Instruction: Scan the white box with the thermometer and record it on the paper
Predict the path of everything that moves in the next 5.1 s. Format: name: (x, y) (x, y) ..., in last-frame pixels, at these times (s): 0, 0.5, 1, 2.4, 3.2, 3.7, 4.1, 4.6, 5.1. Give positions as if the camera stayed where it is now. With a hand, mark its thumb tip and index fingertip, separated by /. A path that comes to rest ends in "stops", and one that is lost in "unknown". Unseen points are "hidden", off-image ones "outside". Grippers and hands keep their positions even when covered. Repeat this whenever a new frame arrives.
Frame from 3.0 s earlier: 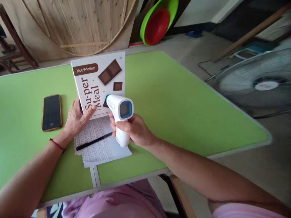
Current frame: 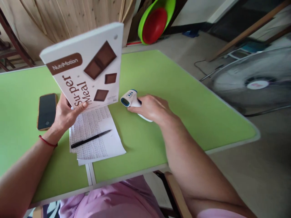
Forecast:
white Super Meal box: (87, 70) (86, 82) (88, 78) stops
black pen: (91, 139) (91, 139) (112, 103) (128, 112) stops
left hand: (88, 104)/(79, 94) (84, 104)/(76, 94) (89, 109)/(90, 107) (116, 148)/(109, 129) (116, 147)/(109, 128) (115, 146)/(109, 129) stops
right hand: (128, 109)/(134, 108) (109, 127)/(108, 123) (123, 106)/(123, 106) (110, 114)/(114, 118) (111, 115)/(115, 118) (111, 115)/(115, 118) (112, 114)/(116, 117) stops

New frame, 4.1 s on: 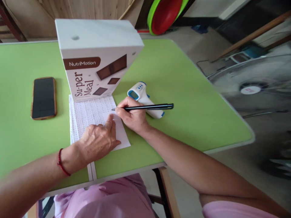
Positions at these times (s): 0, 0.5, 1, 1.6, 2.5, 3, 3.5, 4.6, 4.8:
white and blue infrared thermometer: (145, 99) (145, 99) (145, 99) (145, 99) (145, 99) (145, 99) (145, 99) (118, 109) (118, 109)
black pen: (143, 108) (142, 108) (143, 107) (143, 107) (144, 106) (120, 116) (97, 130) stops
right hand: (117, 108)/(121, 112) (117, 109)/(121, 113) (118, 107)/(123, 112) (118, 107)/(122, 112) (118, 107)/(123, 112) (125, 102)/(121, 102) (112, 117)/(112, 108) (109, 115)/(110, 114) (108, 114)/(109, 115)

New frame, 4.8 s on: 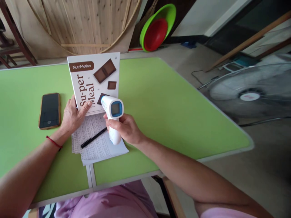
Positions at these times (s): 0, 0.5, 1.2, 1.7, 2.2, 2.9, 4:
white Super Meal box: (95, 82) (96, 83) (94, 84) (93, 83) (90, 77) stops
white and blue infrared thermometer: (113, 117) (114, 117) (137, 107) (135, 99) (134, 104) (137, 108) (137, 108)
black pen: (95, 137) (95, 137) (95, 137) (95, 137) (95, 137) (101, 127) (138, 117)
left hand: (90, 101)/(86, 101) (91, 103)/(86, 101) (90, 101)/(85, 98) (91, 101)/(85, 98) (85, 101)/(77, 91) (71, 101)/(58, 86) (114, 141)/(113, 131)
right hand: (106, 121)/(108, 123) (106, 122)/(108, 123) (123, 115)/(132, 115) (128, 107)/(136, 106) (128, 112)/(136, 111) (113, 121)/(111, 121) (118, 116)/(121, 120)

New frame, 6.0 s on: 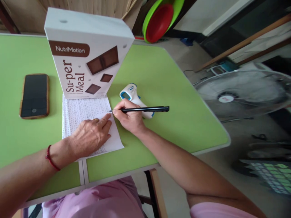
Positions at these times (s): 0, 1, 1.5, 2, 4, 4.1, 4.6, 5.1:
white Super Meal box: (87, 56) (87, 56) (87, 56) (87, 56) (87, 61) (89, 62) (97, 67) (95, 67)
white and blue infrared thermometer: (136, 100) (136, 100) (136, 100) (136, 100) (136, 100) (136, 100) (131, 96) (119, 109)
black pen: (140, 110) (143, 108) (142, 109) (142, 109) (86, 132) stops
left hand: (108, 134)/(107, 124) (108, 134)/(107, 124) (107, 134)/(107, 124) (108, 134)/(108, 124) (82, 93)/(71, 73) unknown
right hand: (115, 109)/(119, 114) (117, 108)/(120, 113) (118, 108)/(121, 113) (117, 108)/(120, 113) (103, 127)/(97, 128) (103, 126)/(100, 124) (126, 101)/(131, 99) (109, 116)/(105, 109)

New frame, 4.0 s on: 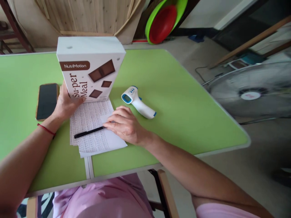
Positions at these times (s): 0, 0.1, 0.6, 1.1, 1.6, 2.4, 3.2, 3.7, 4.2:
white Super Meal box: (90, 71) (92, 72) (99, 76) (97, 76) (100, 75) (97, 75) (98, 75) (97, 67) (96, 74)
white and blue infrared thermometer: (138, 103) (138, 103) (133, 98) (118, 110) (115, 111) (120, 108) (143, 90) (132, 99) (130, 100)
right hand: (107, 127)/(101, 128) (107, 126)/(104, 125) (128, 103)/(133, 101) (109, 116)/(107, 110) (106, 116)/(105, 114) (110, 114)/(113, 113) (132, 97)/(137, 96) (126, 106)/(134, 96) (123, 105)/(124, 99)

